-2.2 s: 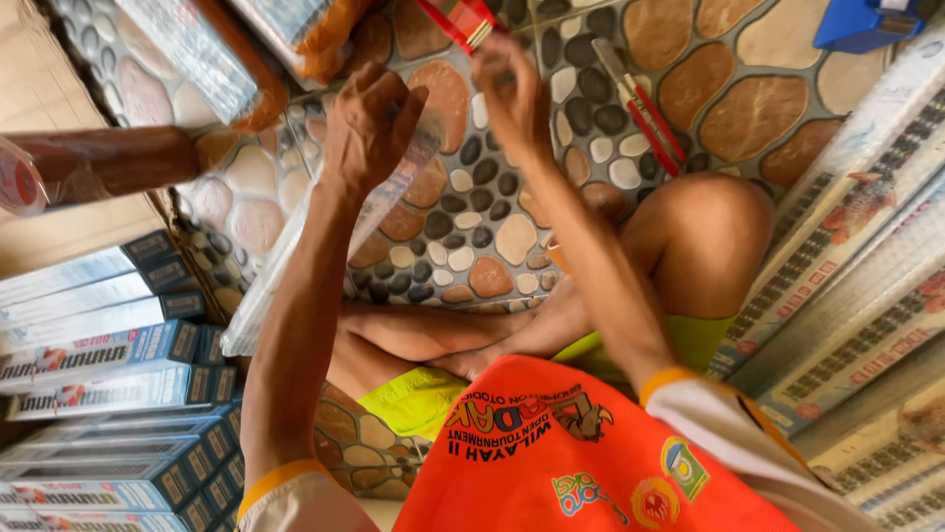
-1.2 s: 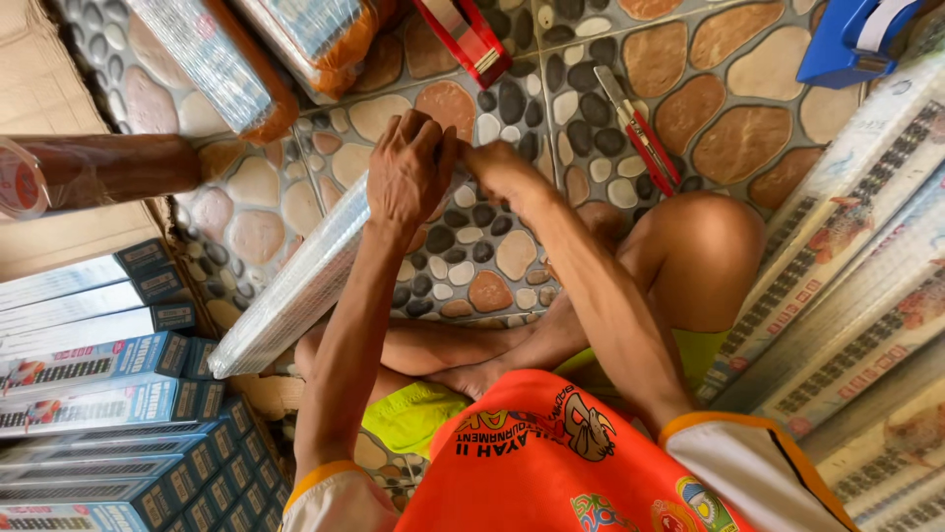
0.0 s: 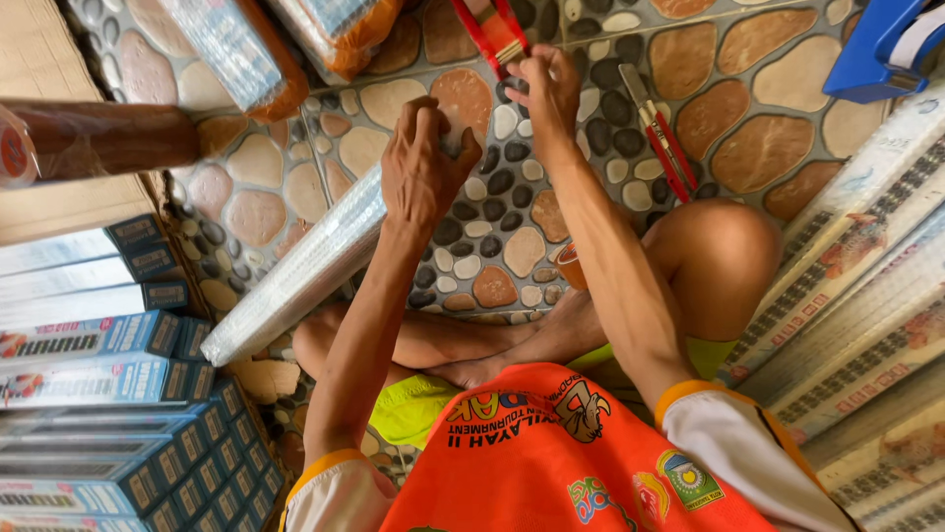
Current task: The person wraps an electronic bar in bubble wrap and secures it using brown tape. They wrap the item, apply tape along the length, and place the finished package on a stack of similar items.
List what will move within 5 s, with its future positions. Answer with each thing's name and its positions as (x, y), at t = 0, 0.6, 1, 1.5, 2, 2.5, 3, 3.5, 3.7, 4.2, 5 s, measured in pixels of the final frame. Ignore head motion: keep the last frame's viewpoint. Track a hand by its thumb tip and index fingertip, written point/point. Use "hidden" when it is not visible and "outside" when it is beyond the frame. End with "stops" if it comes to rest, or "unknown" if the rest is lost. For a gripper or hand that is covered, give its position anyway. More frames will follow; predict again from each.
long bubble-wrapped light box: (325, 248) (316, 272) (314, 271) (371, 239) (408, 208) (416, 235) (418, 248) stops
brown tape roll: (573, 265) (573, 265) (573, 265) (573, 265) (590, 285) (533, 294) (419, 434) (395, 486) (400, 487) (379, 502) (402, 465)
left hand: (465, 134)/(439, 133) (457, 153)/(445, 153) (464, 145)/(456, 140) (551, 122)/(529, 89) (417, 253)/(383, 185) (445, 232)/(430, 217) (513, 356)/(495, 342) (509, 369)/(494, 368) (510, 369)/(496, 366) (497, 367)/(480, 365) (479, 400)/(467, 359)
right hand: (528, 63)/(526, 57) (511, 73)/(510, 86) (463, 143)/(465, 154) (547, 118)/(539, 127) (598, 280)/(590, 216) (588, 267)/(599, 241) (516, 343)/(529, 329) (486, 366)/(489, 332) (488, 367)/(489, 338) (490, 354)/(483, 332) (506, 329)/(512, 316)

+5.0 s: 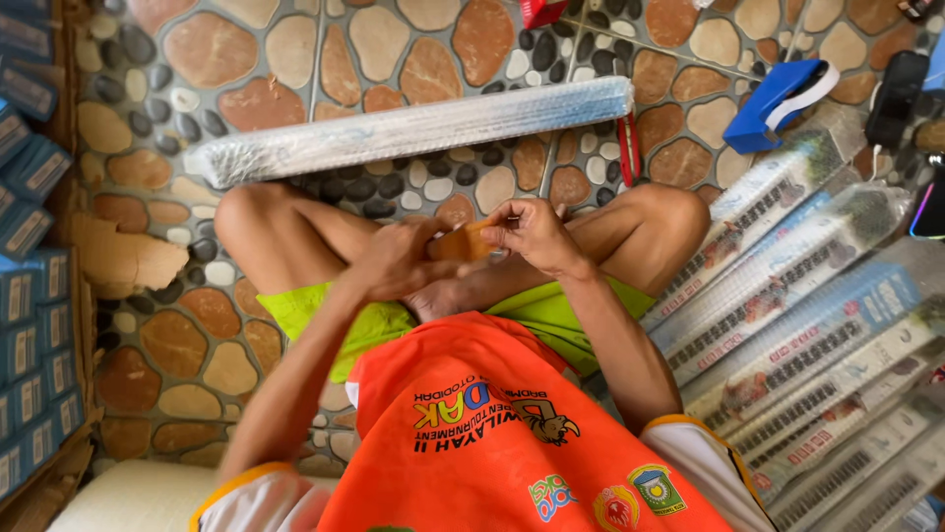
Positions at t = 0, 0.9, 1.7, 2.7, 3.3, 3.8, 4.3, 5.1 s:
long bubble-wrapped light box: (419, 130) (417, 134) (359, 72) (348, 118) (252, 107) (330, 112) (356, 118) (312, 110)
brown tape roll: (440, 248) (136, 157) (126, 95) (25, 94) (272, 45) (576, 104) (585, 165) (551, 201)
red utility knife: (628, 148) (628, 148) (628, 148) (628, 148) (628, 148) (628, 148) (628, 148) (598, 108)
left hand: (463, 268)/(452, 235) (180, 150)/(183, 156) (58, 84)/(90, 67) (107, 122)/(133, 98) (140, 158)/(107, 98) (112, 124)/(52, 52) (525, 185)/(531, 149) (477, 203)/(496, 175)
right hand: (481, 232)/(485, 223) (636, 117)/(640, 93) (590, 100)/(592, 128) (114, 126)/(151, 120) (357, 105)/(388, 85) (545, 130)/(581, 133) (542, 179)/(550, 178) (585, 125)/(596, 104)

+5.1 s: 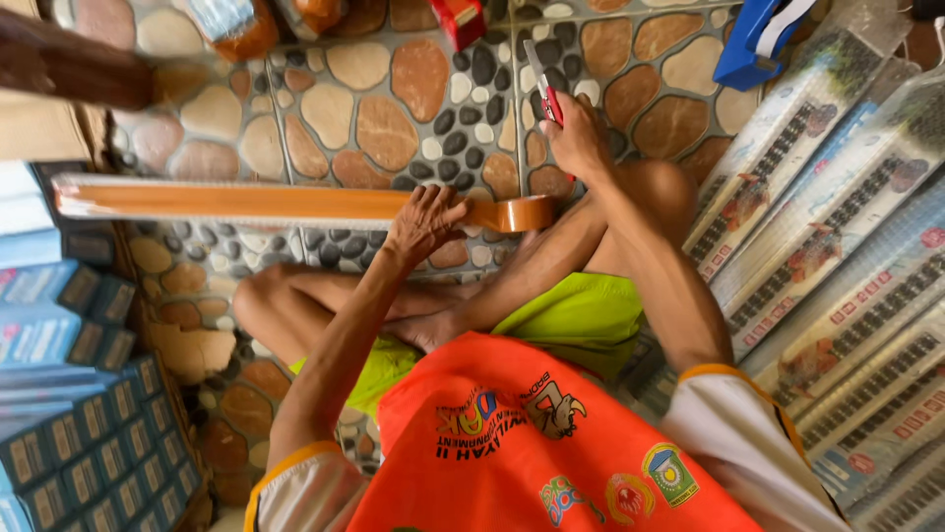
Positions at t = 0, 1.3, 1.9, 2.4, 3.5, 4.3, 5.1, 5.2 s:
long bubble-wrapped light box: (281, 204) (276, 185) (324, 205) (358, 213) hidden outside stops
long bubble-wrapped light box: (820, 248) (820, 248) (820, 248) (820, 248) (820, 248) (801, 225) (293, 184) (286, 179)
red utility knife: (551, 103) (584, 124) stops
left hand: (462, 231)/(466, 202) (471, 182)/(469, 176) (517, 301)/(519, 230) (312, 209)/(320, 200) (379, 198)/(374, 184) (378, 198)/(371, 182) (124, 221)/(196, 222) (156, 221)/(208, 226)
right hand: (544, 124)/(551, 99) (517, 204)/(500, 146) (507, 206)/(548, 166) (512, 264)/(538, 235) (804, 220)/(883, 226) (737, 262)/(819, 245) (392, 181)/(322, 154) (369, 197)/(321, 141)

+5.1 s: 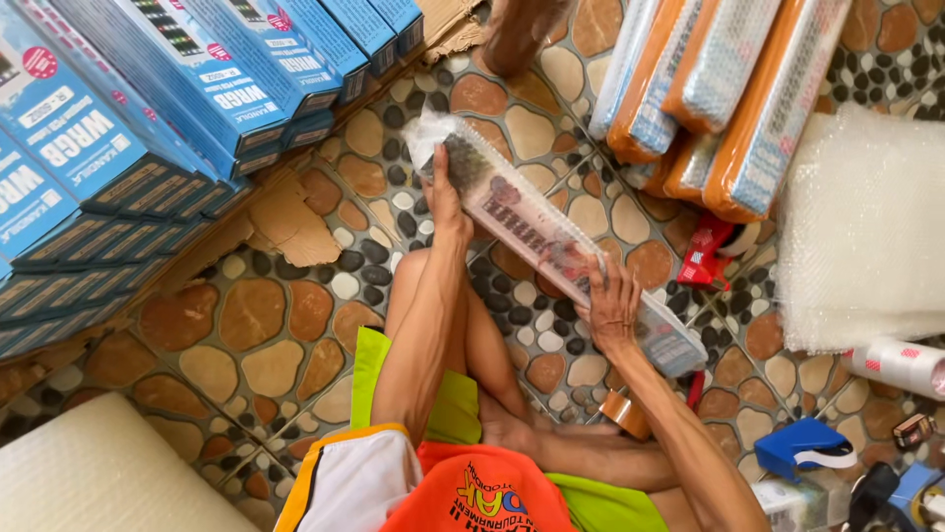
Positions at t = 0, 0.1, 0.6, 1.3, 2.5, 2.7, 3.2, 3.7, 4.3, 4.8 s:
long bubble-wrapped light box: (549, 244) (547, 234) (522, 210) (532, 235) (540, 232) (542, 229) (587, 227) (598, 242) (573, 234) (568, 238)
left hand: (443, 131)/(426, 158) (443, 147)/(429, 169) (459, 152)/(453, 142) (464, 167)/(458, 155) (472, 160)/(466, 154) (468, 169)/(467, 157) (508, 165)/(495, 154) (514, 172)/(506, 164) stops
right hand: (578, 301)/(592, 256) (562, 297)/(591, 244) (453, 130)/(451, 121) (464, 148)/(454, 136) (478, 147)/(461, 143) (475, 161)/(464, 145) (722, 221)/(724, 221) (728, 298)/(725, 305) (494, 131)/(509, 144) (509, 138)/(516, 139)

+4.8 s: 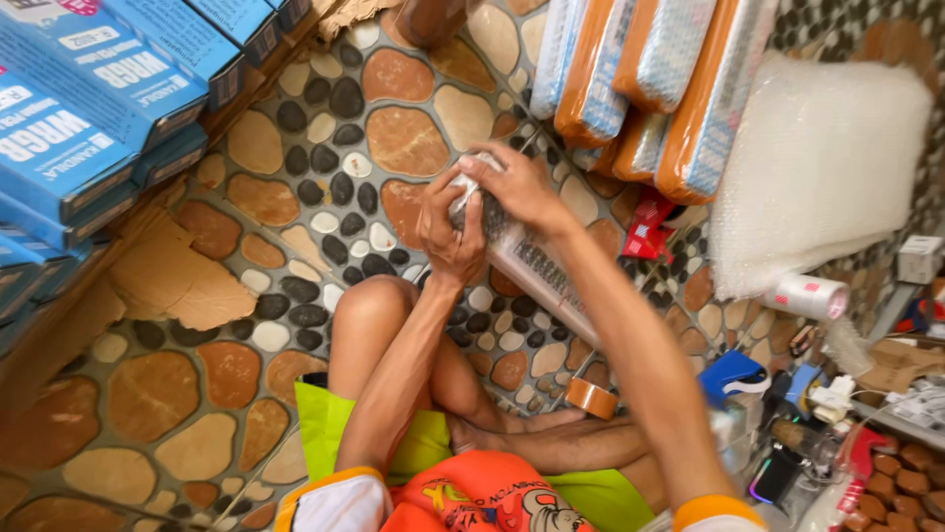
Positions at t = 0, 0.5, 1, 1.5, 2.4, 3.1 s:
long bubble-wrapped light box: (543, 273) (566, 262) (558, 264) (549, 268) (553, 266) (511, 266)
left hand: (475, 193)/(466, 193) (480, 189)/(460, 189) (437, 190)/(436, 184) (432, 197)/(425, 194) (433, 187)/(428, 194) (442, 202)/(437, 196)
right hand: (460, 158)/(463, 148) (687, 254)/(696, 257) (683, 273)/(678, 276) (671, 279)/(673, 290) (667, 282)/(679, 288) (432, 176)/(453, 168)

